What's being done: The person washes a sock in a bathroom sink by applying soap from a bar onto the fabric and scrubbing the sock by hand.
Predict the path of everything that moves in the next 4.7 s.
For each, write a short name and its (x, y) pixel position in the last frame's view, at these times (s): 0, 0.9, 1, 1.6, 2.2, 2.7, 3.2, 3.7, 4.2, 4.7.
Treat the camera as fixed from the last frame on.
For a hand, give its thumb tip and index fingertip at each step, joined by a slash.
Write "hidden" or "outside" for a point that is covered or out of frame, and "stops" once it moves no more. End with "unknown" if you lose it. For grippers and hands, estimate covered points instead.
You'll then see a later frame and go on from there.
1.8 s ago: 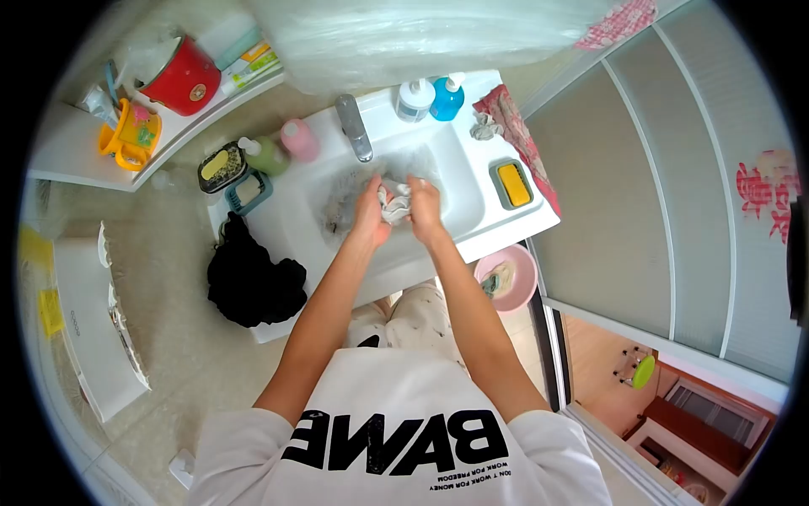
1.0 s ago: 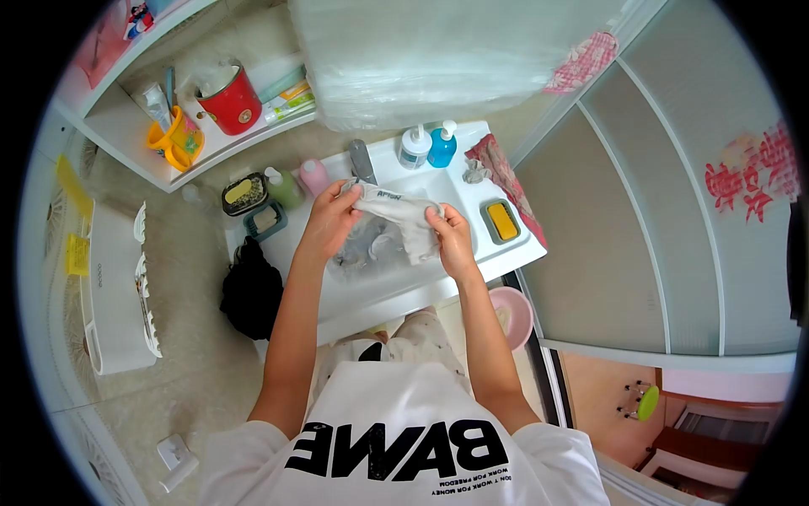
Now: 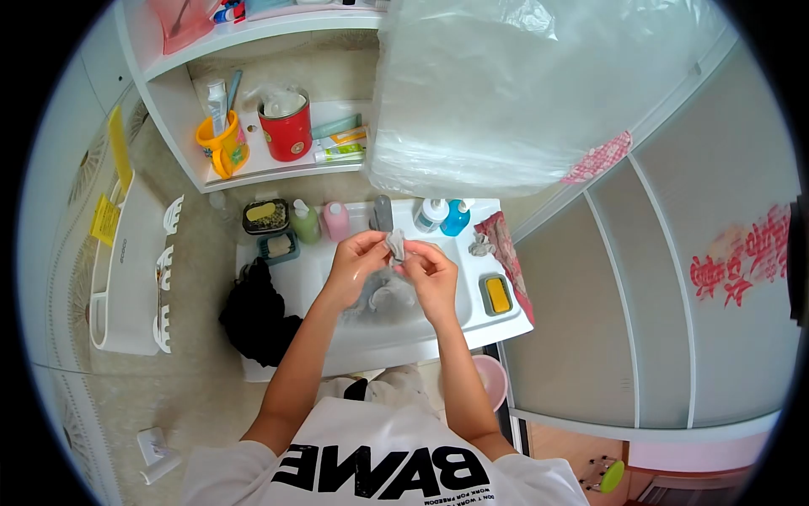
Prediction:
white ankle sock: (396, 249) (410, 270) (413, 272) (398, 259) (400, 273) (401, 281) (384, 286) (394, 280) (394, 286) (405, 301)
left hand: (385, 243)/(393, 240) (393, 244)/(396, 244) (393, 251)/(398, 252) (390, 260)/(391, 261) (383, 253)/(379, 258) (389, 279)/(398, 282) (378, 270)/(384, 271) (379, 263)/(380, 276) (391, 280)/(385, 258) (404, 314)/(412, 292)
right hand: (406, 256)/(404, 244) (440, 255)/(440, 258) (443, 251)/(442, 253) (413, 256)/(409, 260) (426, 258)/(415, 265) (419, 254)/(409, 257) (397, 280)/(391, 282) (418, 267)/(410, 272) (414, 264)/(405, 263) (406, 270)/(403, 263)

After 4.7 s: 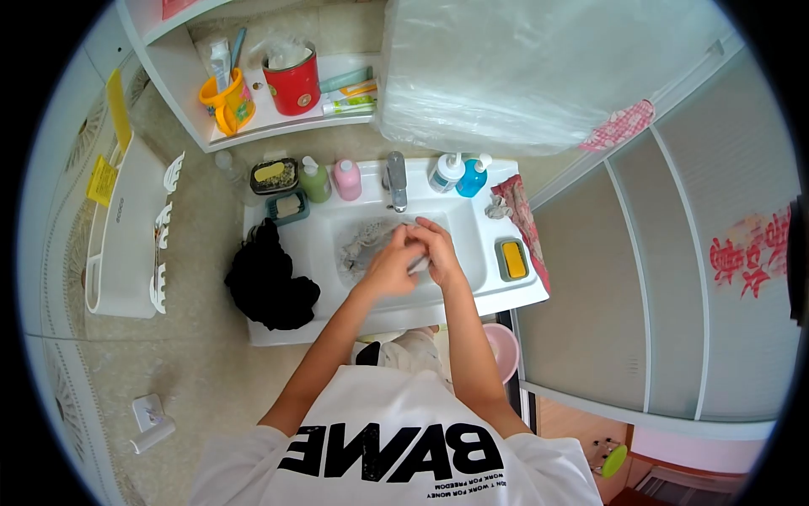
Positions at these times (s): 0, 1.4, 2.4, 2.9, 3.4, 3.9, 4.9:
white ankle sock: (417, 259) (395, 252) (428, 233) (459, 230) (485, 224) (414, 232) (387, 218)
yellow soap bar: (513, 259) (513, 259) (513, 259) (512, 248) (447, 212) (424, 199) (400, 233)
left hand: (416, 273)/(424, 250) (393, 231)/(392, 227) (402, 227)/(424, 222) (440, 213)/(460, 217) (441, 208)/(465, 206) (409, 211)/(434, 211) (364, 198)/(406, 209)
right hand: (419, 226)/(416, 220) (414, 229)/(417, 231) (432, 251)/(430, 245) (511, 254)/(521, 247) (452, 221)/(460, 199) (423, 199)/(424, 185) (384, 231)/(394, 222)

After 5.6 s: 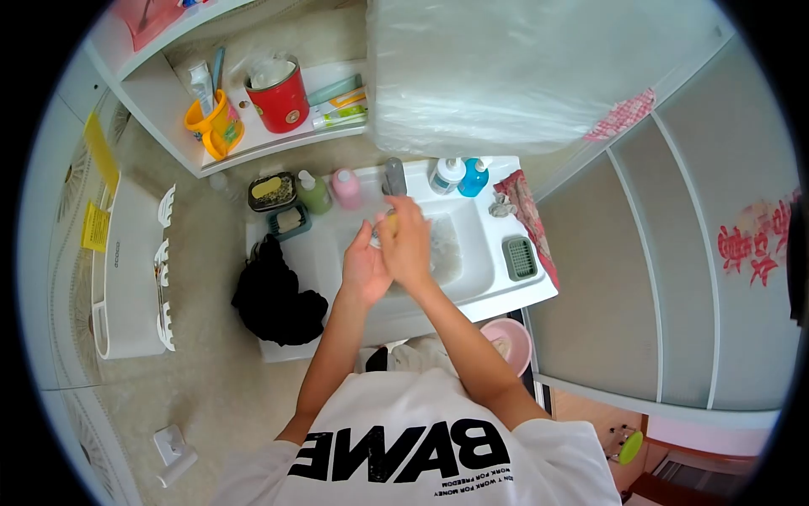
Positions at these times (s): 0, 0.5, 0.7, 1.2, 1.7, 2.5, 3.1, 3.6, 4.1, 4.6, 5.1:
white ankle sock: (377, 237) (387, 239) (388, 245) (406, 241) (410, 238) (401, 236) (407, 238) (411, 240) (420, 241) (431, 244) (464, 247)
yellow soap bar: (391, 224) (429, 241) (428, 256) (450, 232) (429, 253) (448, 242) (432, 222) (455, 241) (449, 259) (482, 245) (516, 232)
left hand: (369, 221)/(401, 215) (350, 213)/(387, 202) (362, 222)/(387, 207) (388, 227)/(401, 227) (390, 225)/(408, 226) (374, 221)/(387, 225) (398, 234)/(421, 234) (390, 228)/(415, 229) (402, 231)/(421, 230) (410, 232)/(425, 231) (447, 232)/(462, 236)
right hand: (382, 218)/(394, 201) (421, 215)/(417, 209) (410, 243)/(406, 234) (430, 226)/(434, 219) (433, 210)/(426, 212) (431, 220)/(432, 223) (418, 208)/(436, 196) (438, 231)/(462, 215) (438, 250)/(450, 248) (468, 233)/(475, 232) (512, 223)/(522, 224)

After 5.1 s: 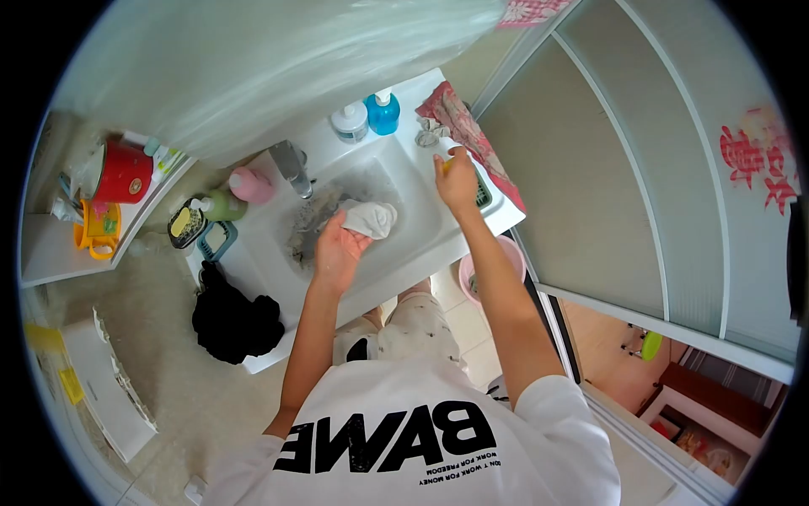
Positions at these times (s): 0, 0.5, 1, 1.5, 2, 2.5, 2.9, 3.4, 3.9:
white ankle sock: (369, 219) (372, 206) (351, 224) (320, 264) (314, 237) (315, 240) (315, 243) (286, 244) hidden
yellow soap bar: (447, 166) (473, 186) stops
left hand: (341, 212)/(365, 206) (357, 197)/(384, 190) (327, 220)/(355, 209) (312, 254)/(326, 251) (282, 255)/(300, 247) (306, 217)/(323, 222) (286, 218)/(301, 221) (282, 214)/(301, 220) (295, 222)/(309, 226)
right hand: (437, 158)/(452, 154) (377, 190)/(384, 165) (350, 172)/(358, 161) (312, 231)/(321, 238) (332, 207)/(326, 204) (293, 229)/(308, 239) (322, 228)/(327, 241) (276, 274)/(279, 274) (291, 224)/(304, 229)

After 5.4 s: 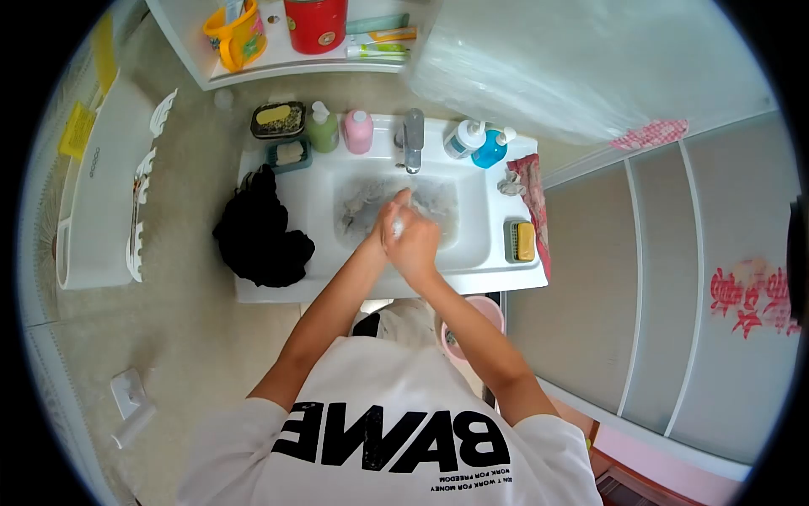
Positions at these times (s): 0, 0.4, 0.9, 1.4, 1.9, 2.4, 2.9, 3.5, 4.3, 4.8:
white ankle sock: (398, 226) (423, 207) (419, 201) (415, 203) (409, 215) (439, 197) (412, 199) (428, 217) (415, 224) (447, 212)
left hand: (404, 194)/(411, 202) (411, 181)/(416, 194) (409, 189)/(420, 198) (400, 172)/(412, 187) (409, 183)/(419, 195) (396, 178)/(405, 182) (405, 178)/(421, 190) (419, 197)/(428, 205) (412, 182)/(419, 200) (437, 210)/(434, 209)
right hand: (397, 202)/(403, 214) (441, 178)/(431, 194) (412, 183)/(416, 196) (435, 176)/(430, 198) (417, 180)/(419, 198) (490, 187)/(476, 188) (391, 214)/(393, 212) (454, 167)/(444, 184) (423, 187)/(422, 201) (489, 183)/(472, 186)

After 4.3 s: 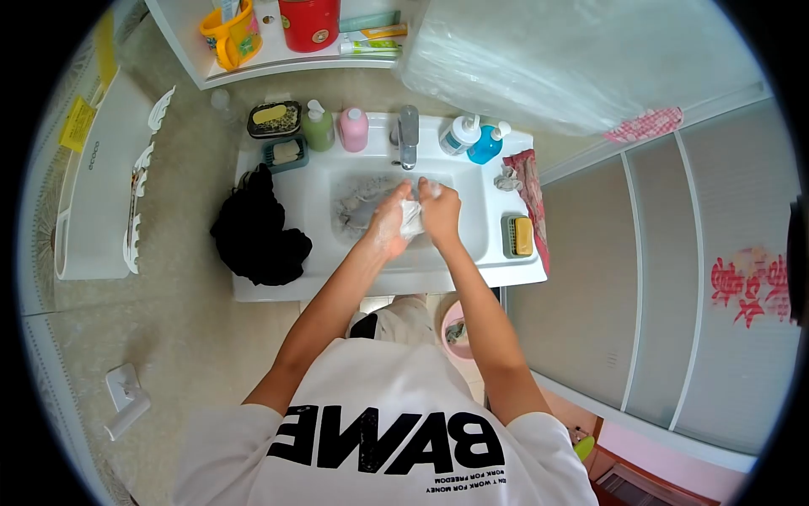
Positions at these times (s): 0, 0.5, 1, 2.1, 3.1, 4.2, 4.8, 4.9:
white ankle sock: (411, 218) (442, 204) (422, 210) (413, 209) (399, 200) (405, 213) (415, 205) (421, 198)
left hand: (407, 176)/(414, 193) (432, 201)/(430, 202) (416, 178)/(430, 191) (408, 176)/(421, 187) (406, 192)/(412, 194) (407, 186)/(417, 186) (404, 172)/(418, 190) (412, 184)/(417, 196)
right hand: (419, 180)/(418, 195) (483, 174)/(467, 177) (430, 178)/(433, 191) (426, 172)/(424, 187) (383, 206)/(389, 211) (407, 184)/(411, 199) (422, 172)/(412, 181) (433, 161)/(424, 168)

